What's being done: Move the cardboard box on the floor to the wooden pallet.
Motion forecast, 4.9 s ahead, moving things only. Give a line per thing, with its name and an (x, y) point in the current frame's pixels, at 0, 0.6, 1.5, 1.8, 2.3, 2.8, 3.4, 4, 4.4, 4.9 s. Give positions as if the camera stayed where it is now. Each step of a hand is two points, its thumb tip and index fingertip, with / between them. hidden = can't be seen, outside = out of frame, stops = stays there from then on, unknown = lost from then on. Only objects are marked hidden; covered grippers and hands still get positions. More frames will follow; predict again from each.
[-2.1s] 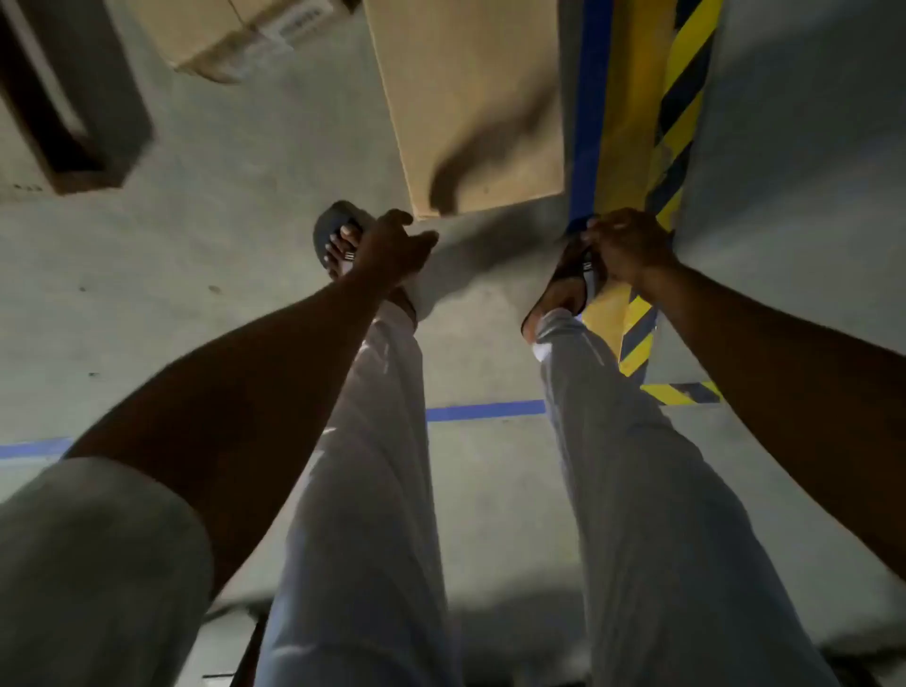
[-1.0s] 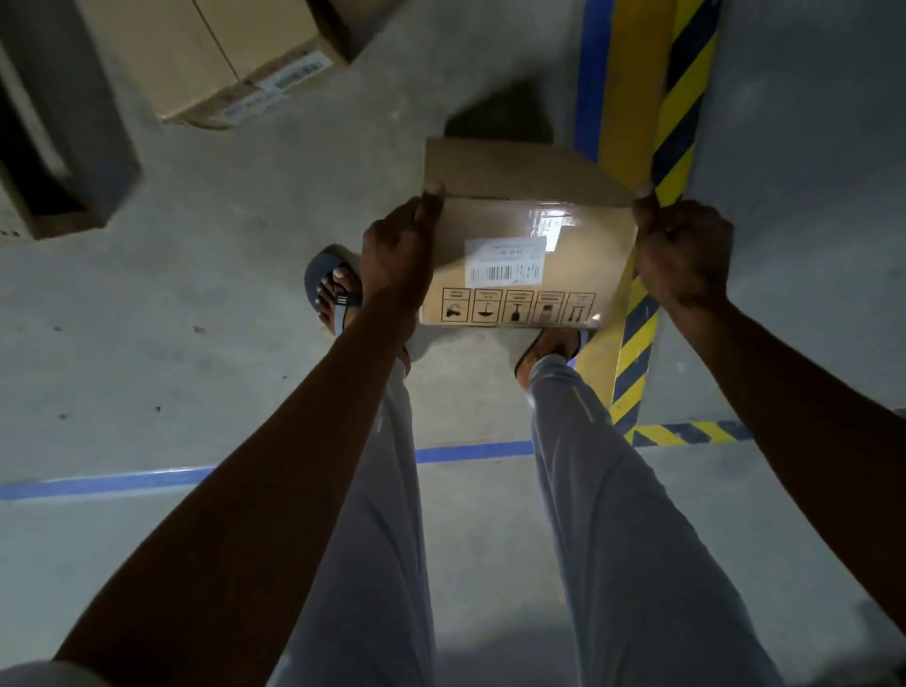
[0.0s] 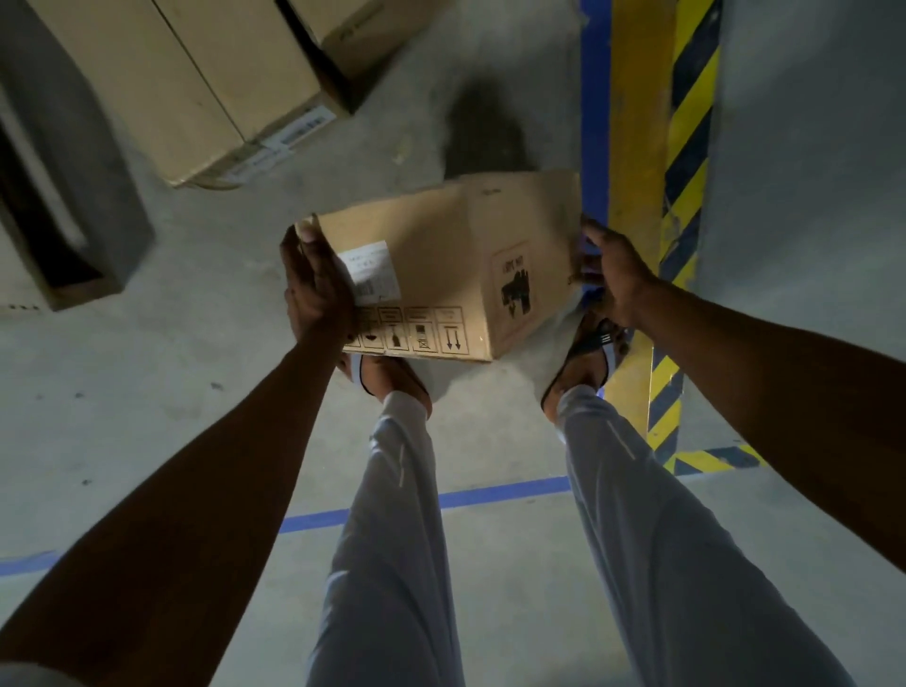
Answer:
cardboard box with shipping labels: (450, 266) (565, 240) (499, 286) (550, 383) hidden hidden hidden hidden outside outside
left hand: (301, 231)/(297, 223) (445, 198)/(433, 212) (347, 229)/(384, 266) (287, 262)/(315, 318) unknown
right hand: (580, 222)/(571, 241) (689, 232)/(685, 258) (624, 206)/(601, 249) (777, 229)/(683, 288) unknown

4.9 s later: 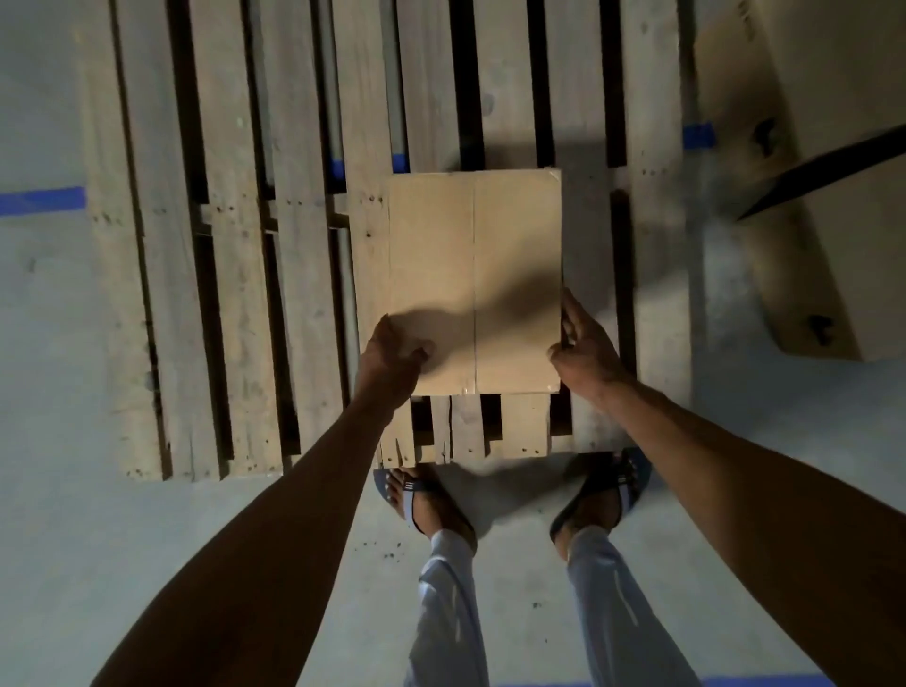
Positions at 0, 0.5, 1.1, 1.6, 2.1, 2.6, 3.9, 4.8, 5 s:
cardboard box with shipping labels: (476, 280) (458, 271) (474, 265) (475, 277) (479, 277) (482, 274) (465, 298) stops
left hand: (431, 345)/(409, 318) (424, 343)/(396, 316) (421, 360)/(395, 318) (425, 368)/(414, 337) (433, 367)/(418, 336) (435, 368)/(421, 335) (526, 575)/(477, 520) unknown
right hand: (554, 351)/(565, 282) (541, 347)/(544, 276) (536, 365)/(549, 285) (550, 372)/(559, 289) (554, 374)/(565, 290) (557, 370)/(570, 288) (815, 574)/(788, 503) unknown

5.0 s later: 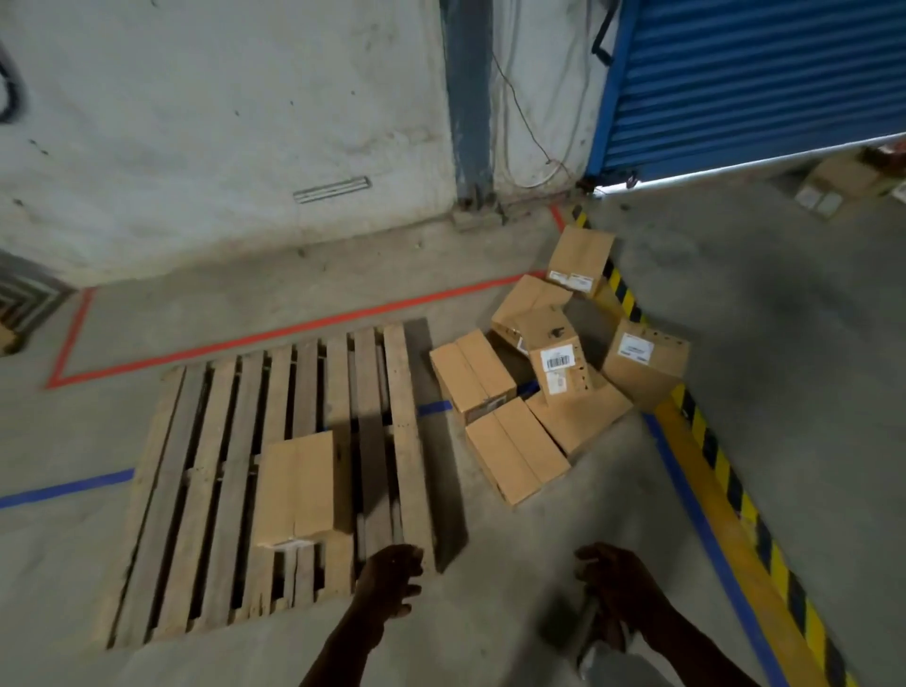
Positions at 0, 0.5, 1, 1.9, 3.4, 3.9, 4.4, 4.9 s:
cardboard box with two barcode labels: (553, 353) (553, 353) (553, 353) (553, 353) (574, 399) (554, 418) (606, 354) (570, 440)
left hand: (421, 560)/(421, 561) (578, 426)/(572, 432) (561, 350)/(557, 355) (531, 326)/(520, 342) (538, 404)/(553, 422) (527, 425)/(541, 439) (574, 362)/(589, 371) (547, 518)/(568, 513)
right hand: (590, 578)/(581, 568) (692, 453)/(685, 452) (684, 355)/(679, 356) (593, 316)/(594, 324) (583, 359)/(585, 366) (581, 370)/(584, 383) (636, 307)/(644, 321) (587, 352)/(594, 377)

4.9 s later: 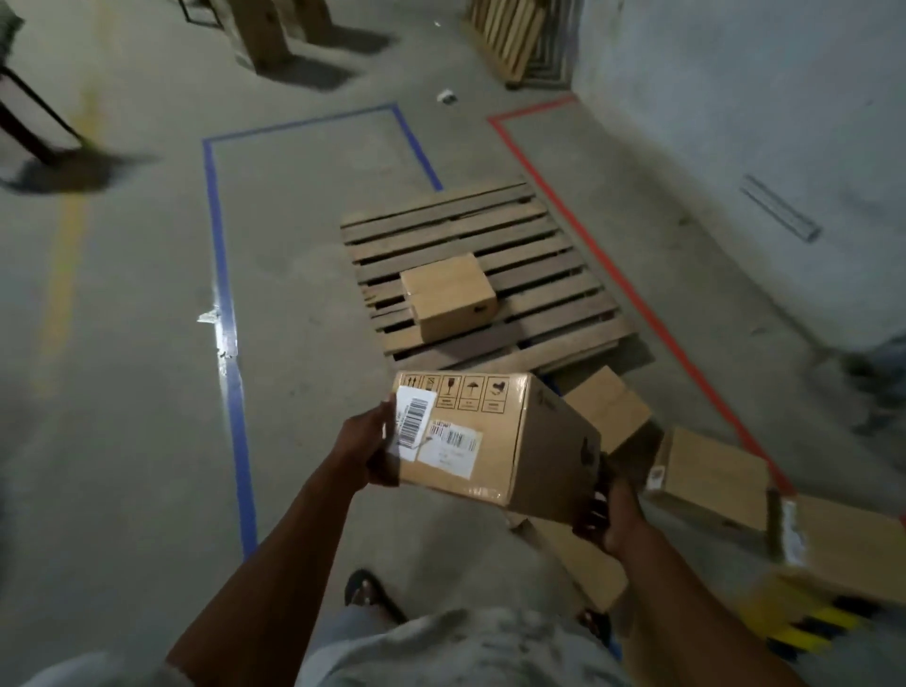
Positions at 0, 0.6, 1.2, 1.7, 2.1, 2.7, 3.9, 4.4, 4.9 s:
cardboard box with two barcode labels: (488, 446) (337, 331) (281, 181) (306, 133) (395, 186) (423, 247) stops
left hand: (393, 398)/(407, 428) (232, 267)/(253, 293) (208, 80)/(237, 146) (292, 63)/(295, 97) (375, 161)/(380, 175) (400, 227)/(414, 225) (394, 230)/(418, 222) (404, 236)/(416, 224) (406, 232)/(416, 226)
right hand: (596, 454)/(575, 478) (413, 318)/(405, 349) (338, 161)/(320, 170) (339, 109)/(337, 130) (383, 184)/(393, 176) (409, 250)/(418, 256) (397, 277)/(424, 251) (407, 263)/(442, 268) (402, 256)/(428, 253)

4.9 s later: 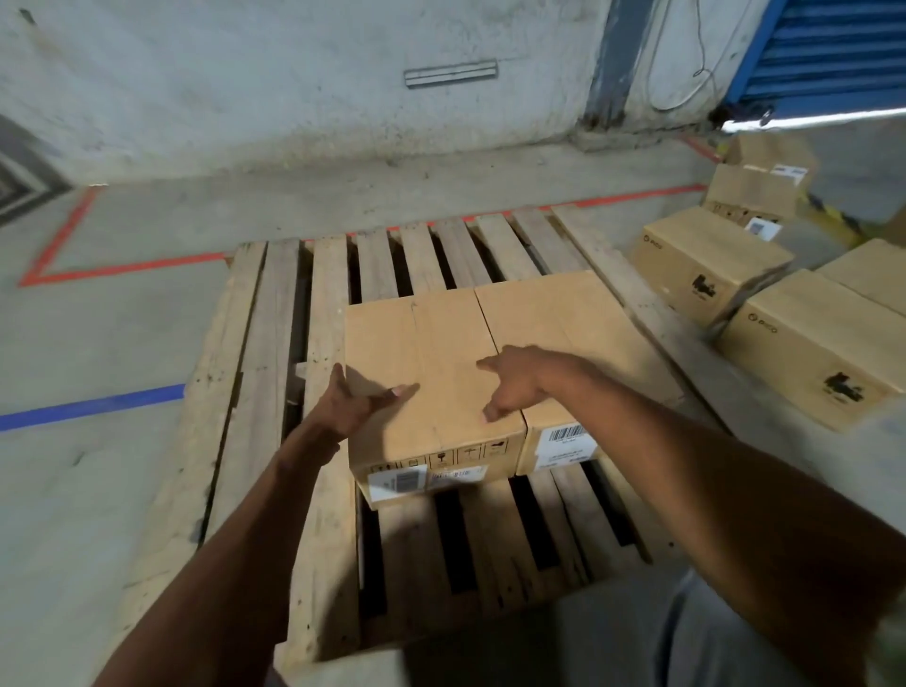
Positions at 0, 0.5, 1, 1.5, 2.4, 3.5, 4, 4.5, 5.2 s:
cardboard box with two barcode labels: (429, 390) (431, 362) stops
cardboard box with taped seam: (818, 347) (818, 347) (818, 347) (818, 347) (818, 347) (818, 347) (801, 343) outside (874, 336)
left hand: (407, 390)/(366, 378) (400, 456)/(390, 460) outside unknown
right hand: (485, 415)/(480, 355) (444, 478)/(448, 476) unknown

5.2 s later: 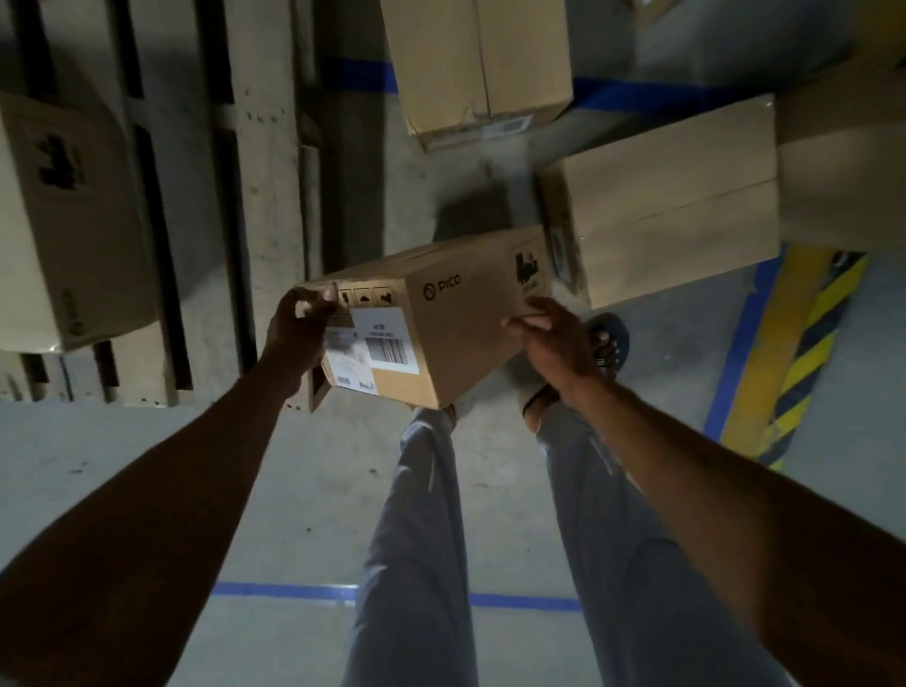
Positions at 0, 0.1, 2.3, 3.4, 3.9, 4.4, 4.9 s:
cardboard box with taped seam: (432, 314) (428, 314) hidden hidden outside outside outside
right hand: (498, 322)/(513, 306) (518, 288)/(542, 287) unknown

